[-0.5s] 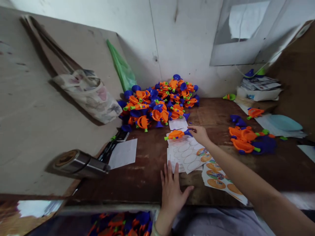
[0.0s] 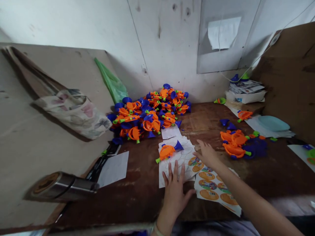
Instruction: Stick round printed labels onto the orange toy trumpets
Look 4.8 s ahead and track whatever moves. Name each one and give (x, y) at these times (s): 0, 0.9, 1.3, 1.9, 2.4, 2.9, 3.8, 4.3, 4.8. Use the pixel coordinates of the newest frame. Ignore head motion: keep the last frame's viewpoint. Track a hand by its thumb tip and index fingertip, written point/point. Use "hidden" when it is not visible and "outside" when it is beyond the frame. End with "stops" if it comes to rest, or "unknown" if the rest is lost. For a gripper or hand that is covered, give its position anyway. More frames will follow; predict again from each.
nearly used-up label sheet: (190, 163) (191, 159) (191, 180) (197, 179) (199, 178) (198, 171) (196, 179) (189, 184) (186, 164)
orange oval label: (198, 168) (198, 168) (205, 182) (210, 186) (212, 188) (209, 186) (204, 183) (201, 183) (203, 156)
colourful oval label: (194, 161) (194, 161) (198, 174) (202, 183) (203, 185) (204, 177) (206, 164) (207, 176) (211, 177)
left hand: (189, 191)/(185, 165) (185, 169)/(185, 155) (189, 155)/(185, 146) (192, 164)/(193, 157) (194, 167)/(197, 159) (194, 165)/(198, 159) (184, 157)/(184, 154) (180, 159)/(181, 157) (183, 148)/(183, 140)
right hand: (193, 153)/(193, 142) (200, 160)/(201, 154) (203, 170)/(204, 172) (209, 172)/(205, 177) (206, 176)/(201, 175) (212, 173)/(200, 175) (209, 176)/(204, 160) (213, 185)/(205, 181) (213, 188)/(208, 177)

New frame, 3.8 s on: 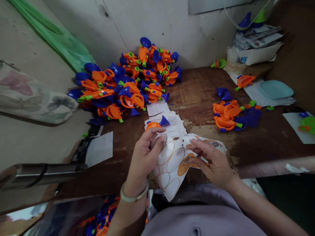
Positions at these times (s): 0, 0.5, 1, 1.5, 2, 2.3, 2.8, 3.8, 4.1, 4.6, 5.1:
orange toy trumpet with blue bell: (154, 126) (154, 126) (150, 129) (165, 137) (172, 148) (172, 146) (171, 150) (172, 148) (171, 148) (170, 148) (168, 148)
nearly used-up label sheet: (171, 167) (169, 164) (172, 140) (153, 132) stops
orange oval label: (185, 165) (181, 165) (187, 136) (191, 113) (187, 110) (186, 148) (176, 154) (177, 149) (176, 151) (175, 150) (173, 147)
colourful oval label: (190, 144) (189, 157) (195, 154) (208, 106) (199, 110) (214, 106) (198, 114) (195, 116) (197, 117) (198, 112) (206, 97)
left hand: (165, 137)/(166, 133) (163, 138)/(165, 135) (171, 124)/(171, 115) (156, 141)/(159, 131) (172, 161)/(166, 134) (173, 157)/(166, 142) (177, 169)/(169, 151) (172, 156)/(171, 148) (173, 158)/(169, 150) (171, 158)/(166, 151) (168, 157)/(158, 147)
right hand: (191, 156)/(186, 142) (195, 166)/(183, 167) (197, 164)/(191, 157) (195, 133)/(209, 112) (179, 149)/(203, 124) (189, 142)/(217, 115) (179, 149)/(202, 122) (178, 147)/(200, 123) (182, 143)/(203, 122) (180, 140)/(201, 119) (181, 134)/(203, 108)

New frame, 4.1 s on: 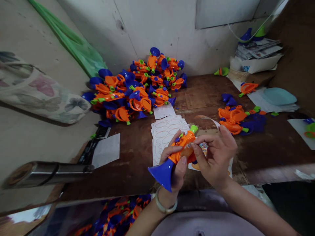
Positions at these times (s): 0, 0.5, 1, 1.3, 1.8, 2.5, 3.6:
colourful oval label: (208, 119) (209, 115) (215, 102) (203, 111) (182, 145) (184, 152) (181, 152)
left hand: (186, 158)/(182, 150) (184, 158)/(179, 151) (182, 157)/(173, 147) (178, 152)/(174, 138) (184, 156)/(178, 138) (183, 160)/(175, 144) (179, 159)/(173, 152)
right hand: (194, 144)/(217, 123) (192, 141)/(214, 120) (192, 135)/(214, 111) (193, 137)/(212, 113) (184, 175)/(183, 145) (188, 145)/(189, 144) (187, 139)/(194, 127)

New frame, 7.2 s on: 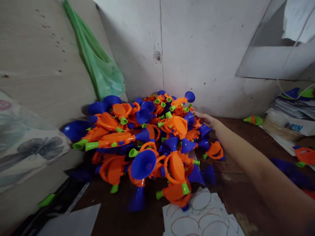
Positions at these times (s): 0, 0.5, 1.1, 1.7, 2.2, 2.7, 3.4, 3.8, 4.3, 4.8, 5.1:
large pile of toy trumpets: (145, 138) (147, 152) (163, 161) stops
right hand: (188, 114)/(186, 116) (203, 162)/(189, 150) outside outside unknown

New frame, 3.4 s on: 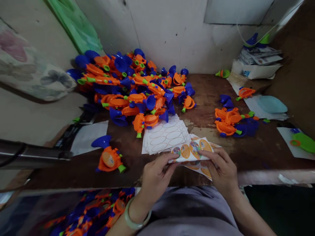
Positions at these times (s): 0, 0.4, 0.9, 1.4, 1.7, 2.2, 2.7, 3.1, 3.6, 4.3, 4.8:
sheet of oval printed labels: (190, 153) (185, 160) (186, 161) (192, 158) (193, 157) (198, 155) (185, 132) (180, 128) stops
orange toy trumpet with blue bell: (139, 123) (139, 123) (139, 123) (139, 123) (139, 123) (139, 123) (139, 123) (137, 119) (179, 153) stops
orange oval label: hidden hidden (179, 159) (186, 159) (188, 159) (189, 156) (166, 195) (178, 178) (203, 128) (191, 155) (190, 156)
colourful oval label: hidden hidden (169, 172) (190, 127) (193, 139) (199, 135) (177, 186) (183, 158) (228, 141) (222, 118) (213, 121)
left hand: (176, 162)/(179, 157) (182, 159)/(183, 167) (169, 145)/(168, 153) (178, 146)/(178, 149) (185, 142)/(180, 146) (191, 143)/(183, 147) (175, 130)/(174, 127) (142, 121)/(137, 115) (170, 152)/(182, 146) (186, 181)/(175, 145) (186, 162)/(177, 146)
right hand: (207, 157)/(197, 155) (193, 158)/(185, 150) (179, 193)/(174, 197) (191, 150)/(192, 131) (196, 153)/(187, 149) (195, 150)/(189, 145) (185, 191)/(176, 197) (186, 171)/(183, 162) (185, 156)/(195, 139) (186, 156)/(225, 128) (187, 155)/(219, 126)

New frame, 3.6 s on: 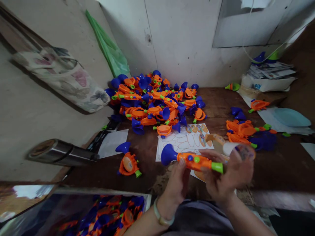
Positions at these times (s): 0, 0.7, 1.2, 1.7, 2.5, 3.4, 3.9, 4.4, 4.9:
orange toy trumpet with blue bell: (193, 161) (196, 160) (198, 160) (197, 158) (200, 160) (199, 160) (199, 149) (196, 153) (194, 151)
orange oval label: (215, 139) (205, 163) (204, 164) (203, 162) (199, 167) (194, 165) hidden hidden hidden
colourful oval label: (240, 151) (232, 130) (224, 132) (222, 133) (230, 131) (229, 122) (213, 138) (200, 160) (198, 162)
left hand: (186, 159)/(195, 155) (201, 187)/(189, 153) (200, 170)/(191, 155) (199, 168)/(190, 154) (196, 174)/(191, 157) (188, 169)/(179, 151) (202, 174)/(188, 147) (192, 171)/(186, 158) (194, 170)/(187, 159)
right hand: (198, 164)/(208, 148) (199, 164)/(235, 139) (200, 163)/(230, 137) (200, 163)/(226, 137) (206, 157)/(238, 140) (210, 145)/(225, 128) (193, 170)/(211, 151) (199, 156)/(211, 154) (194, 161)/(208, 157)

